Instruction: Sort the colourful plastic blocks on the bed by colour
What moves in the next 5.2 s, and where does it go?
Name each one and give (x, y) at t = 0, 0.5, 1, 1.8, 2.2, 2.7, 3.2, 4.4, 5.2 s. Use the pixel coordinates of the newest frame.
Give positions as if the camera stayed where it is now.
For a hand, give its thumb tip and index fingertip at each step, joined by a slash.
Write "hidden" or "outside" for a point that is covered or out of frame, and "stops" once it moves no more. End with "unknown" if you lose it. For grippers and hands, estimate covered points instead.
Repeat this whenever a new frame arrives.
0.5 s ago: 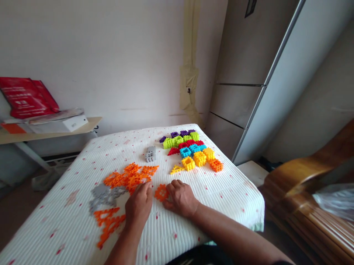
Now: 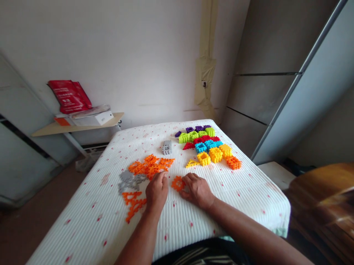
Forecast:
orange square block: (178, 184) (180, 180) (233, 159) (234, 162) stops
orange square frame block: hidden hidden hidden hidden hidden hidden hidden (148, 160) (185, 184)
left hand: (164, 176)/(167, 172) (163, 176)/(166, 172) (163, 176)/(166, 172) (164, 177)/(169, 173) (137, 173)/(140, 169) (148, 167)/(149, 166) (133, 166)/(130, 164) (149, 164)/(145, 150) (174, 191)/(176, 171)
right hand: (182, 192)/(184, 186) (185, 189)/(185, 180) (236, 160)/(238, 157) (234, 164)/(237, 161) (230, 165)/(231, 163) (205, 177)/(204, 178) (185, 181)/(188, 185) (184, 179)/(188, 184) (183, 191)/(190, 183)

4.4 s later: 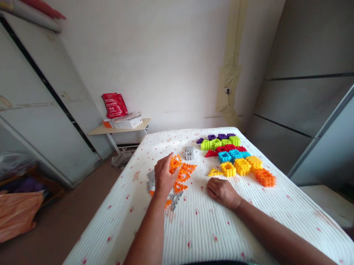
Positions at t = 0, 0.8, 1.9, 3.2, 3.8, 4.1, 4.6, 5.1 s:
orange square frame block: (175, 163) (209, 193) (249, 185) (251, 182) (251, 182) (251, 182) (251, 182) hidden
orange square frame block: hidden hidden hidden hidden (196, 183) (208, 194) (208, 194) (251, 181)
left hand: (175, 168)/(172, 153) (197, 198)/(200, 178) (192, 194)/(198, 183) (182, 178)/(174, 175) (190, 189)/(193, 175) (204, 201)/(204, 182) (179, 180)/(180, 179) (179, 181)/(180, 178)
right hand: (208, 188)/(211, 194) (207, 200)/(213, 193) (247, 185)/(251, 187) (237, 191)/(240, 198) (236, 191)/(239, 198) (232, 193)/(232, 195) (208, 198)/(209, 195) (249, 183)/(250, 181)

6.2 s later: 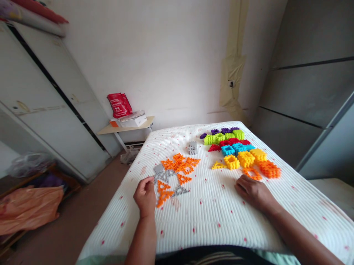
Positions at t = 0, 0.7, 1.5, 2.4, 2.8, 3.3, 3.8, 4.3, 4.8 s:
orange triangle block: (163, 186) (161, 186) (202, 175) (198, 191) (200, 193) (200, 193) (226, 178) (235, 176) (234, 176)
left hand: (151, 182)/(153, 178) (160, 188)/(157, 180) (195, 179)/(200, 170) (191, 190)/(201, 193) (193, 190)/(200, 194) (179, 178)/(182, 179) (179, 179)/(181, 178) (178, 179)/(181, 179) (184, 183)/(184, 179)
right hand: (237, 185)/(240, 190) (236, 183)/(240, 190) (237, 182)/(240, 189) (236, 182)/(239, 189) (209, 192)/(205, 193) (204, 194)/(202, 191) (231, 178)/(233, 184) (242, 175)/(243, 183) (235, 182)/(230, 183)

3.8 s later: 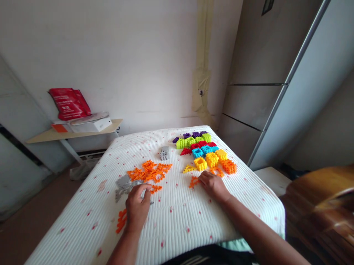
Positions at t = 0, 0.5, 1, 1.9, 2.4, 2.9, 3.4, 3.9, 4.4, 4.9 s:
orange triangle block: (195, 181) (202, 178) (201, 178) (201, 178) (201, 178) (201, 178) hidden hidden hidden hidden
orange triangle block: (155, 189) (155, 189) (156, 190) (170, 197) (164, 195) (164, 196) (189, 179) (202, 178) stops
left hand: (147, 190)/(150, 189) (146, 190)/(150, 189) (153, 193)/(154, 189) (169, 193)/(173, 189) (133, 186)/(136, 182) stops
right hand: (200, 179)/(202, 185) (209, 176)/(210, 183) (202, 184)/(199, 185) (202, 183)/(199, 187) (191, 187)/(187, 189) (168, 195)/(170, 197) (194, 180)/(190, 179) (204, 178)/(201, 179) (206, 179)/(201, 175) (206, 178)/(204, 176)

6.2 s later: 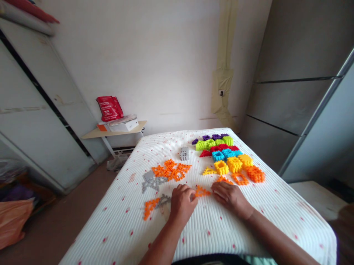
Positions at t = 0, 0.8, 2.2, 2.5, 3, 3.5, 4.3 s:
orange triangle block: (201, 192) (221, 180) stops
orange square frame block: (178, 176) (178, 176) (179, 175) (182, 175) (198, 192) (198, 192) (240, 178)
left hand: (194, 196)/(195, 196) (184, 187)/(186, 188) (178, 180)/(179, 180) (183, 181)/(185, 182) (190, 189)/(195, 184) (183, 185)/(189, 182) (183, 186)/(189, 185)
right hand: (215, 193)/(211, 192) (228, 181)/(224, 182) (228, 183)/(225, 186) (220, 194)/(220, 198) (215, 198)/(213, 199) (200, 203)/(202, 192) (241, 181)/(244, 181)

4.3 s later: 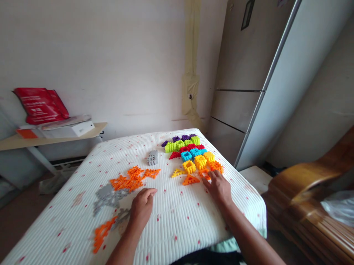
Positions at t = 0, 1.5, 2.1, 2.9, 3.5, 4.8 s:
orange square frame block: hidden hidden (156, 199) (150, 204) (164, 192) (202, 175)
left hand: (150, 194)/(157, 192) (130, 178)/(133, 174) (152, 195)/(158, 187) (137, 192)/(143, 190) (138, 191)/(143, 189) (140, 193)/(145, 195)
right hand: (206, 177)/(209, 177) (200, 183)/(199, 181) (200, 184)/(198, 183) (151, 205)/(156, 198) (171, 200)/(168, 191) (201, 182)/(199, 180)

